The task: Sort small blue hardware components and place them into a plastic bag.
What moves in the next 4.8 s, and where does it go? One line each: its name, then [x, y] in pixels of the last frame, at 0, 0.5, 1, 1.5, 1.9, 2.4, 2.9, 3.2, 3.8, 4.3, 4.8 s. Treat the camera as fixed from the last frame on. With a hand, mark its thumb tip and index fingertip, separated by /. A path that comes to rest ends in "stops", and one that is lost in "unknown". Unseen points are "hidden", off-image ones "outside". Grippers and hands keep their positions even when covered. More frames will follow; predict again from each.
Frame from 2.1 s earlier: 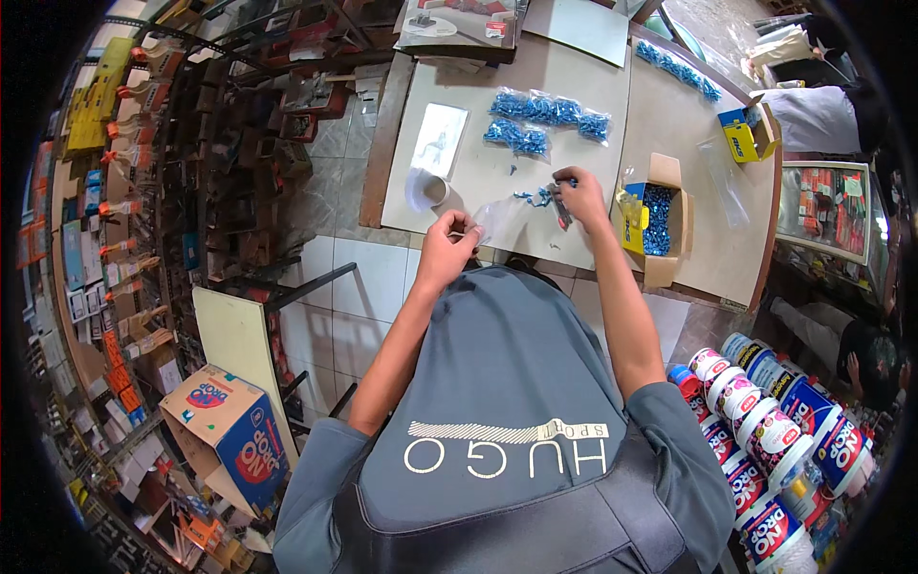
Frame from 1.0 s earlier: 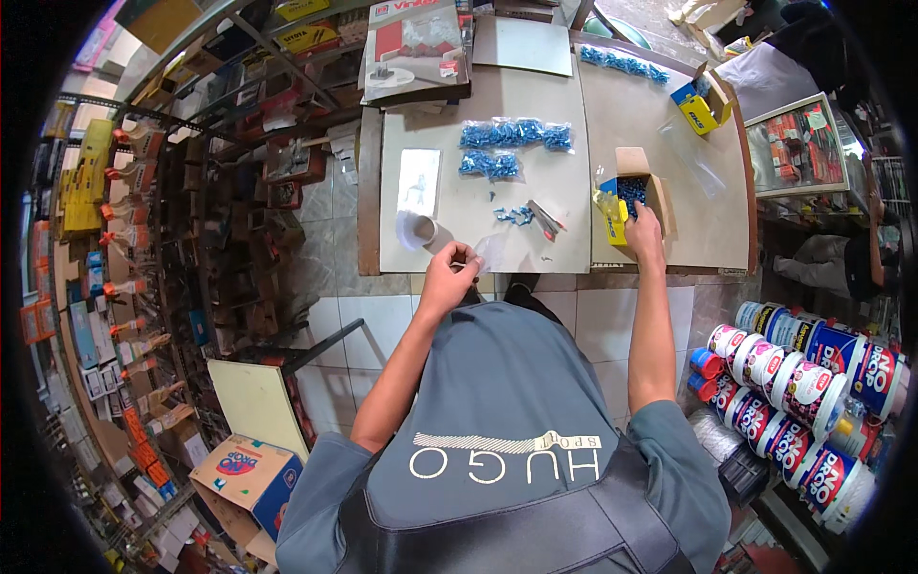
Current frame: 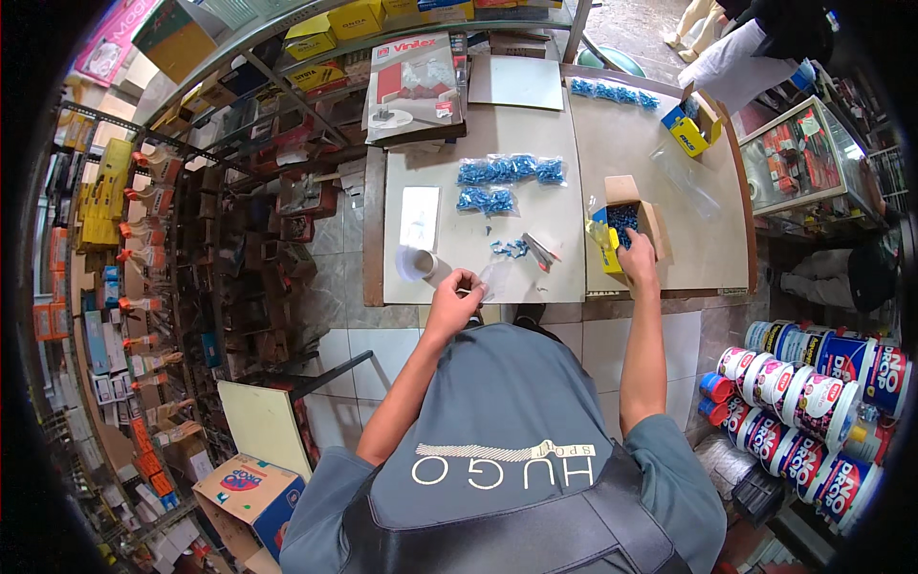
pinch of blue screws: hidden hidden [636, 235] [631, 233] [519, 244] hidden hidden hidden hidden hidden hidden
pinch of blue screws: hidden hidden hidden hidden hidden hidden hidden [626, 235] [581, 230] [518, 242] hidden
right hand: [624, 245]/[629, 228] [623, 246]/[627, 239] [628, 233]/[632, 229] [633, 227]/[630, 220] [524, 246]/[518, 235] [531, 233]/[530, 223] [622, 241]/[617, 225] [627, 239]/[625, 232] [583, 230]/[579, 221] [523, 245]/[519, 235] [613, 224]/[612, 212]

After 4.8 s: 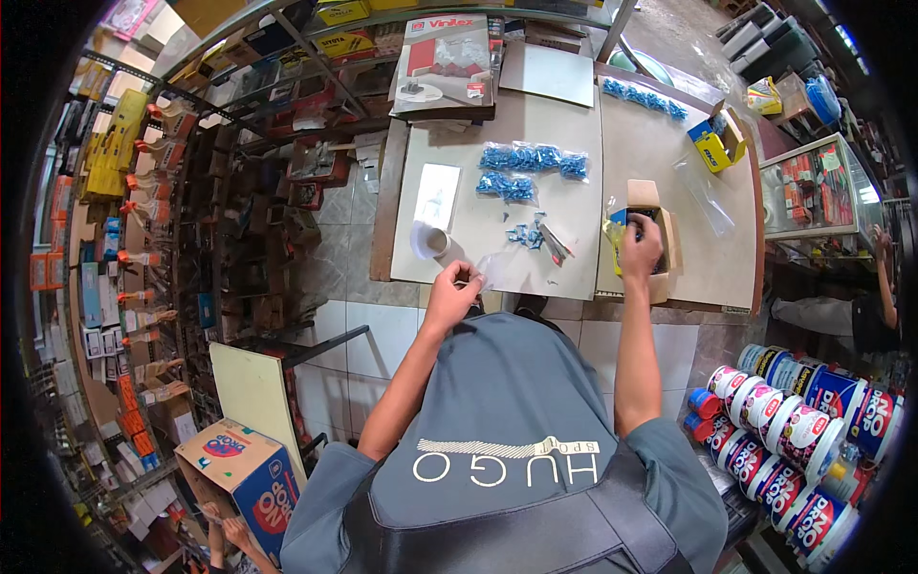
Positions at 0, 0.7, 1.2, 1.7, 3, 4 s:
clear plastic bag: [501, 268] [511, 266] [518, 264] [532, 269] [526, 265] [502, 261]
left hand: [482, 276]/[477, 277] [495, 273]/[489, 273] [503, 271]/[497, 272] [520, 272]/[513, 273] [516, 267]/[509, 267] [486, 263]/[481, 262]
right hand: [631, 227]/[632, 215] [640, 247]/[640, 241] [637, 257]/[637, 234] [644, 244]/[648, 239] [538, 234]/[537, 226] [608, 213]/[613, 204]

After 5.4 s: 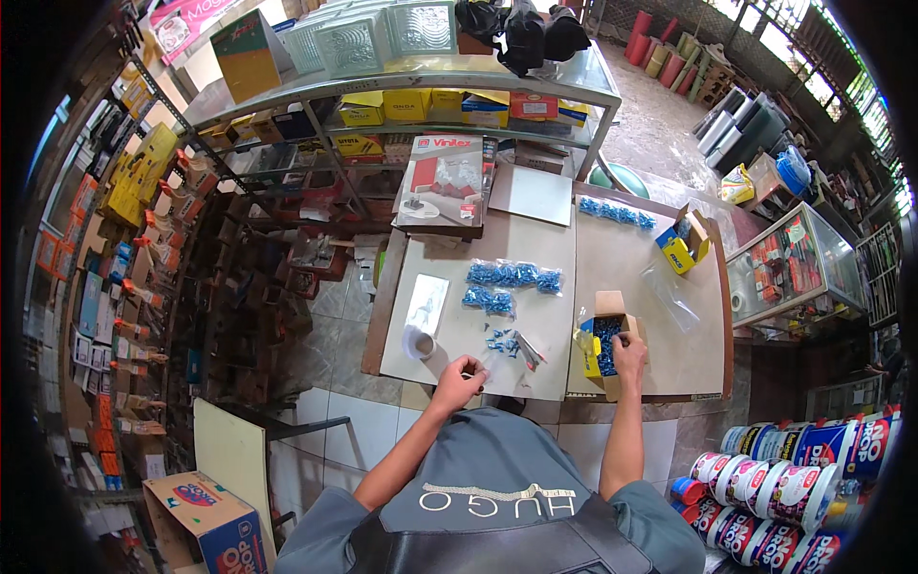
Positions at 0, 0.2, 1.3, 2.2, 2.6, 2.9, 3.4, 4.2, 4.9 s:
right hand: [616, 336]/[619, 334] [616, 327]/[619, 320] [506, 342]/[507, 335] [607, 345]/[611, 333] [603, 344]/[609, 338] [615, 336]/[619, 335] [515, 341]/[518, 334] [599, 331]/[603, 321] [603, 349]/[606, 344]

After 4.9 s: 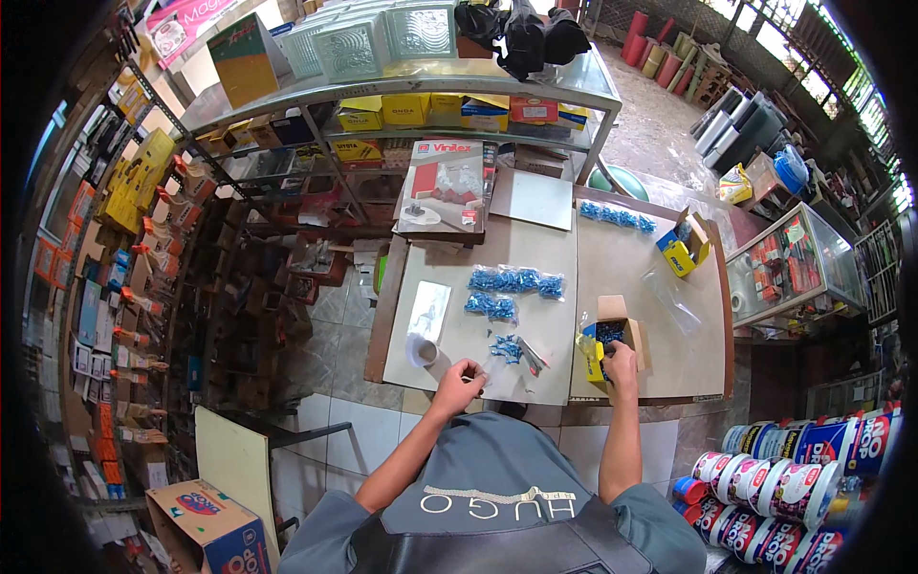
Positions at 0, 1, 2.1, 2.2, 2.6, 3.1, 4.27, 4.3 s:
right hand: [606, 353]/[609, 348] [558, 332]/[558, 327] [611, 355]/[615, 347] [609, 356]/[613, 348] [606, 359]/[610, 348] [614, 348]/[617, 347] [590, 335]/[584, 333] [575, 336]/[571, 333]

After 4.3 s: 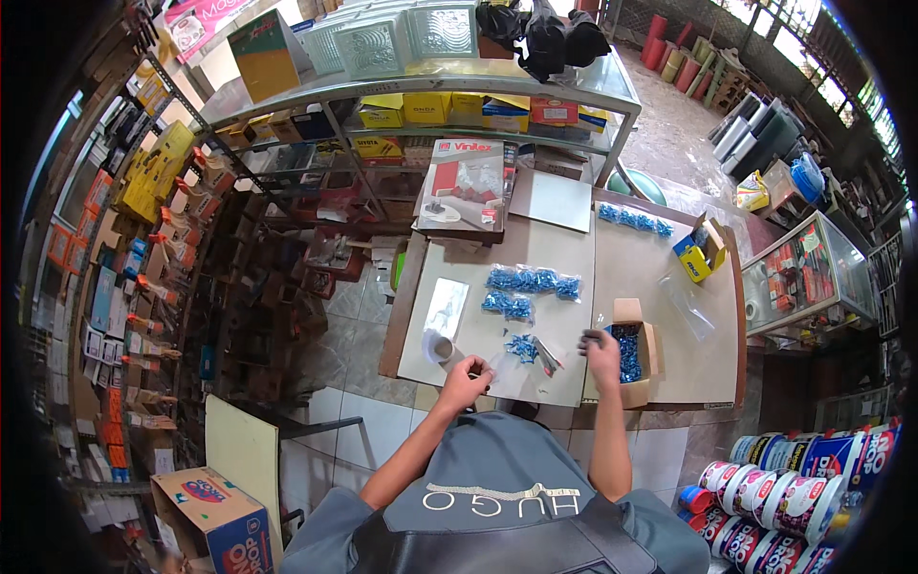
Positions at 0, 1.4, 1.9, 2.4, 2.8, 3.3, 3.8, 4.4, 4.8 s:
clear plastic bag: [506, 370] [506, 374] [513, 376] [523, 378] [528, 377] [525, 373] [517, 371] stops
pinch of blue screws: hidden hidden hidden hidden [628, 357] [590, 341] [527, 344] hidden hidden
left hand: [493, 372]/[488, 372] [493, 375]/[488, 375] [501, 379]/[494, 378] [511, 381]/[504, 382] [515, 381]/[509, 382] [513, 377]/[507, 378] [507, 375]/[501, 376] [505, 370]/[499, 371] [505, 366]/[499, 367]
right hand: [591, 338]/[587, 335] [561, 334]/[566, 324] [624, 360]/[626, 351] [619, 359]/[622, 349] [628, 356]/[630, 351] [589, 341]/[588, 336] [528, 347]/[529, 340] [624, 355]/[628, 343] [622, 365]/[628, 352]

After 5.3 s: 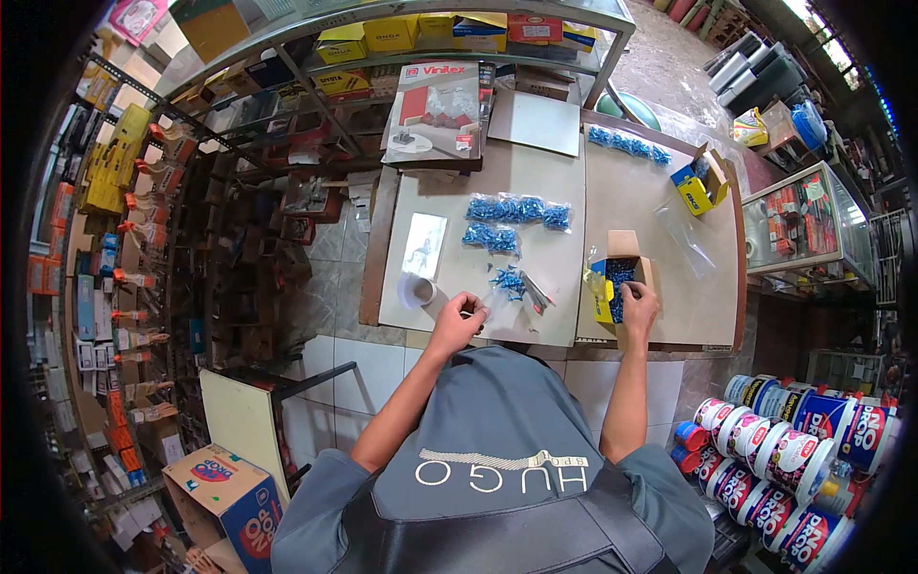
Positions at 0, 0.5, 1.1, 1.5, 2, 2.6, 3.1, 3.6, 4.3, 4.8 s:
pinch of blue screws: hidden hidden hidden hidden hidden hidden hidden [628, 297] [639, 295] [526, 283]
right hand: [625, 285]/[630, 281] [632, 271]/[634, 268] [521, 282]/[521, 272] [598, 273]/[603, 261] [618, 297]/[621, 286] [614, 293]/[620, 286] [616, 299]/[623, 291] [623, 296]/[626, 294] [636, 289]/[636, 286] [529, 286]/[530, 280]

